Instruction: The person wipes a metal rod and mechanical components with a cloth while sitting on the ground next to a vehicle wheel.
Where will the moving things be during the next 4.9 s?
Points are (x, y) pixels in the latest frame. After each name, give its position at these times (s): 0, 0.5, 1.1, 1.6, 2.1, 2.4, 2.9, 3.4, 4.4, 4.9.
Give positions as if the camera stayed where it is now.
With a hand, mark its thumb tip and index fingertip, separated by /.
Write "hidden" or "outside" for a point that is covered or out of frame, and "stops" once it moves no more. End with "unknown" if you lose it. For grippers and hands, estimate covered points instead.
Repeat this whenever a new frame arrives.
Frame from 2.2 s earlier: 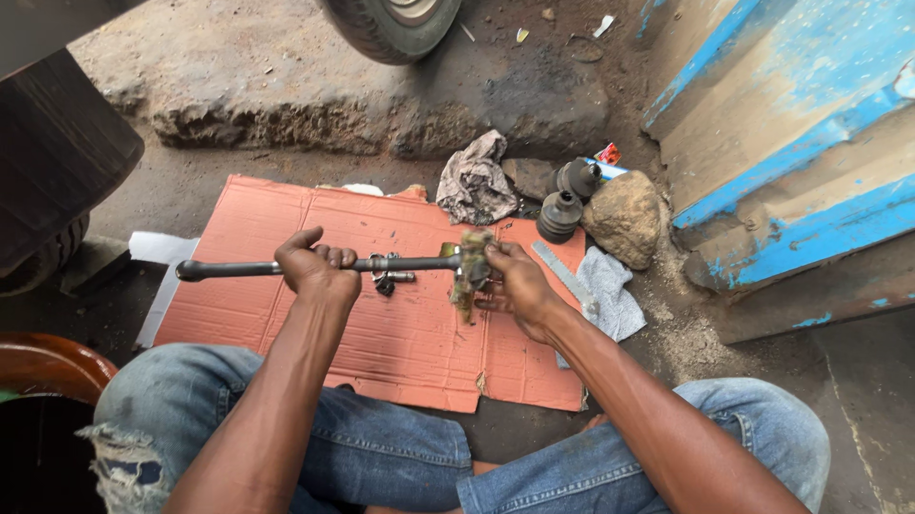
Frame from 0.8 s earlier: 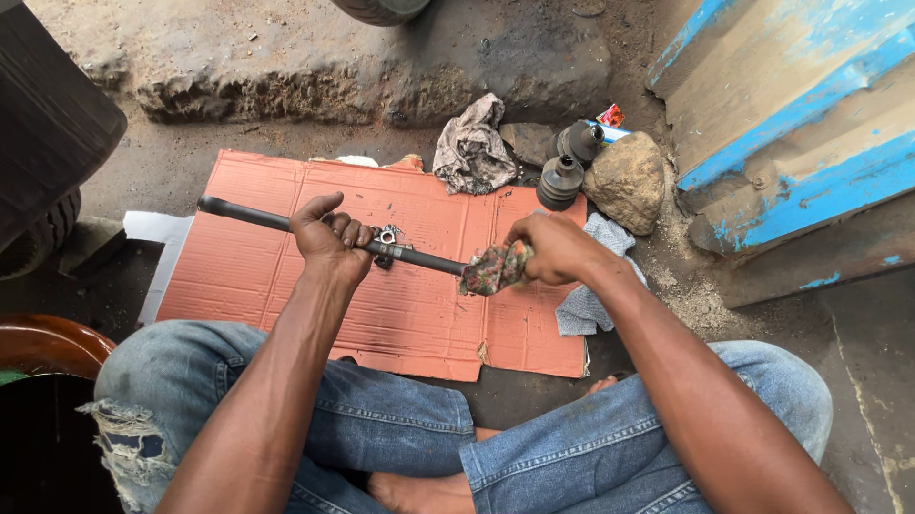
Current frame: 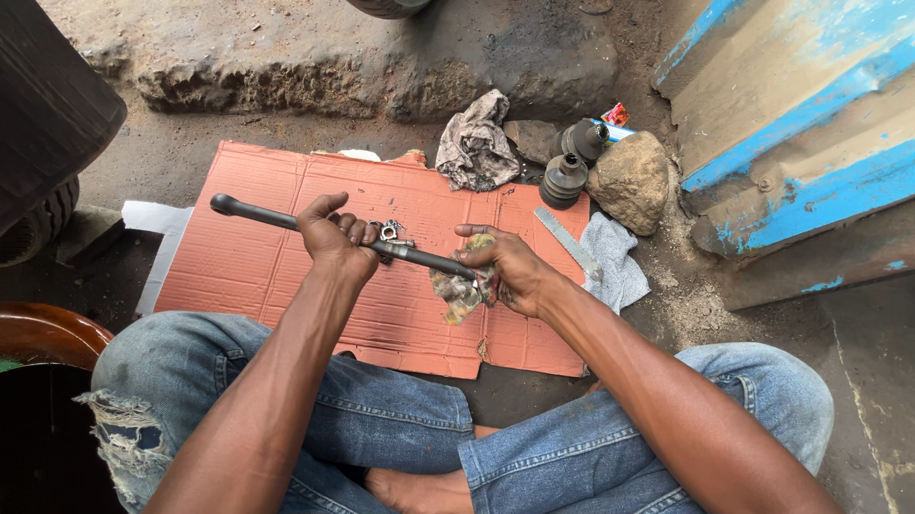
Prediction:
dark metal axle rod: (349, 238) (347, 238) (346, 230) (355, 240) (354, 244) (353, 244) (365, 250) (355, 234) (373, 239) (379, 246)
greasy green-yellow patterned rag: (463, 280) (477, 265) (489, 262) (494, 260) (501, 258) (519, 237) (482, 267) (434, 280) (492, 198) (492, 198)
light blue cloth: (612, 266) (612, 266) (612, 266) (612, 266) (612, 266) (612, 266) (612, 266) (612, 266) (594, 275) (603, 225)
left hand: (339, 197)/(324, 221) (350, 201)/(335, 218) (372, 198)/(360, 215) (367, 204)/(353, 226) (356, 204)/(337, 227) (350, 201)/(330, 226) (366, 204)/(343, 228) (353, 204)/(360, 221) (369, 197)/(357, 219) (373, 196)/(360, 220)
right hand: (464, 255)/(457, 231) (466, 248)/(460, 217) (467, 242)/(462, 219) (471, 239)/(465, 217) (492, 224)/(491, 215) (508, 215)/(508, 218) (481, 278)/(475, 264) (446, 300)/(429, 285) (579, 296)/(614, 280) (670, 198)/(653, 177)

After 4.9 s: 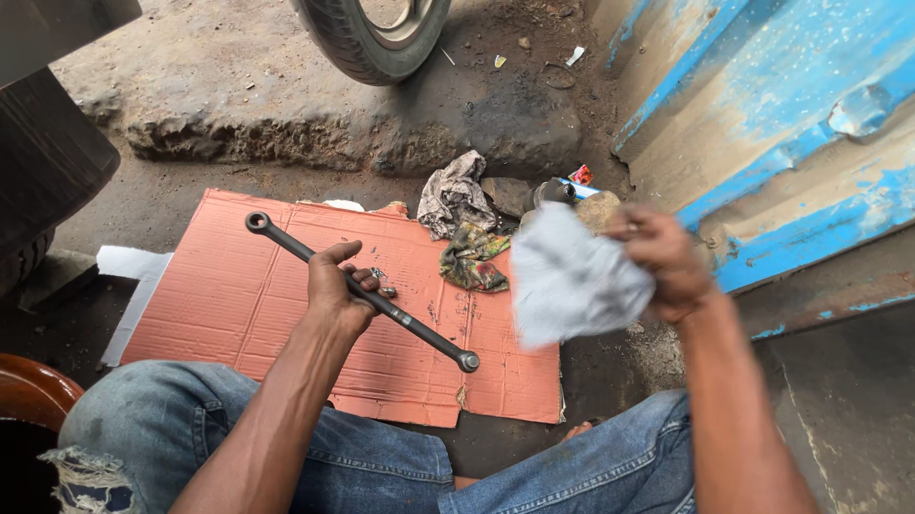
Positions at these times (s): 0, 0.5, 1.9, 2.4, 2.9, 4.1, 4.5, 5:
dark metal axle rod: (362, 291) (335, 289) (322, 274) (337, 279) (350, 276) (373, 277) (467, 260) (474, 308)
light blue cloth: (575, 276) (425, 350) (496, 299) (462, 306) (475, 312) (504, 264) (552, 213) (557, 207)
left hand: (357, 243)/(343, 266) (361, 250)/(340, 268) (301, 236)/(281, 263) (333, 239)/(313, 264) (339, 235)/(316, 265) (363, 237)/(343, 270) (463, 266)/(428, 279) (511, 243)/(486, 246)
right hand: (633, 249)/(618, 229) (429, 346)/(444, 326) (500, 311)/(485, 270) (465, 290)/(460, 265) (476, 257)/(453, 273) (495, 244)/(495, 224) (537, 194)/(521, 167) (579, 174)/(552, 171)

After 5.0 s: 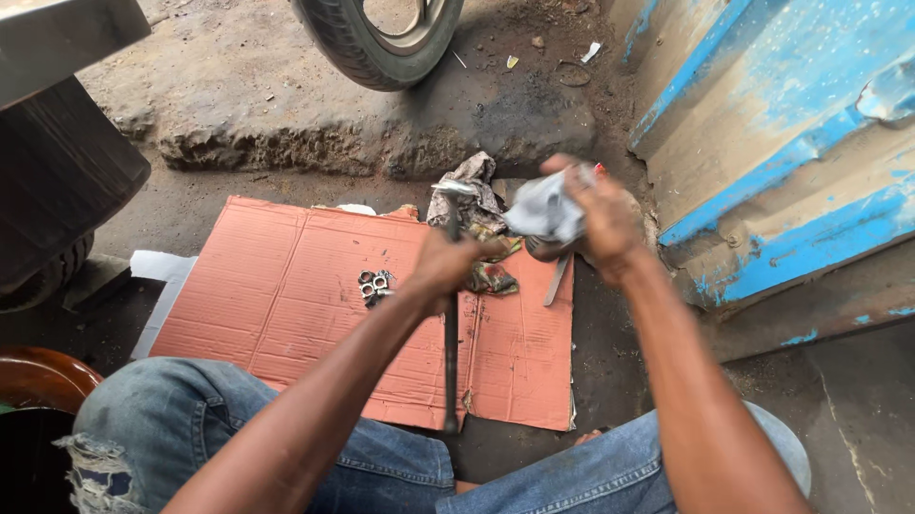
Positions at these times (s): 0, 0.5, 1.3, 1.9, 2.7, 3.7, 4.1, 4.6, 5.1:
dark metal axle rod: (452, 307) (461, 286) (430, 279) (370, 275) (238, 276) (274, 298) stops
light blue cloth: (548, 207) (448, 270) (448, 301) (445, 294) (516, 284) (485, 273) (494, 286) (490, 282) (483, 306)
left hand: (506, 244)/(483, 248) (429, 185)/(414, 204) (384, 187)/(368, 198) (284, 203)/(277, 233) (213, 225)/(171, 228) (465, 235)/(463, 225) (498, 255)/(487, 260) (437, 236)/(433, 238) (474, 250)/(491, 273)
right hand: (573, 173)/(548, 171) (439, 257)/(443, 243) (444, 316)/(446, 314) (434, 285)/(443, 265) (504, 284)/(529, 260) (496, 221)/(469, 221) (542, 216)/(510, 194) (541, 235)/(498, 223) (489, 236)/(481, 290)

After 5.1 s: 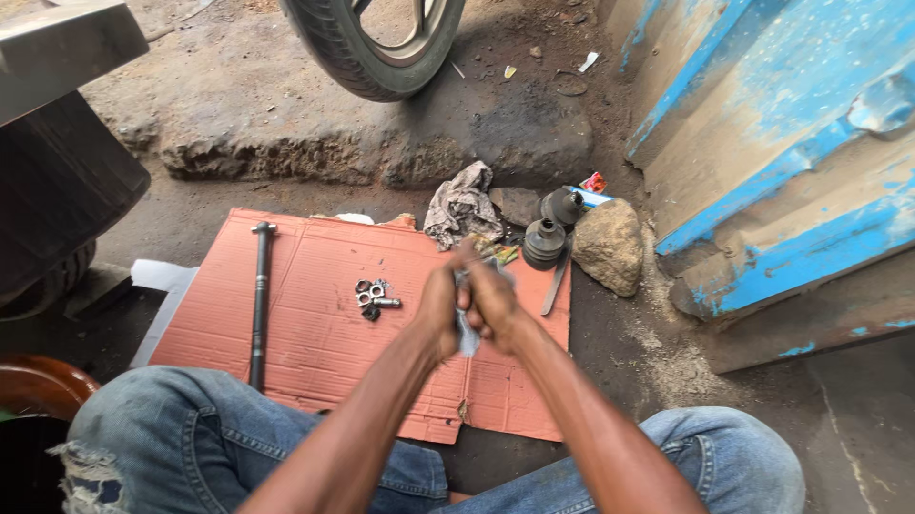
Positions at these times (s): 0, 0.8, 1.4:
light blue cloth: (469, 311) (450, 328) (470, 334)
left hand: (459, 255)/(474, 278) (449, 302)/(424, 237) (457, 262)/(455, 254)
right hand: (475, 242)/(470, 295) (432, 290)/(431, 303) (475, 250)/(443, 269)

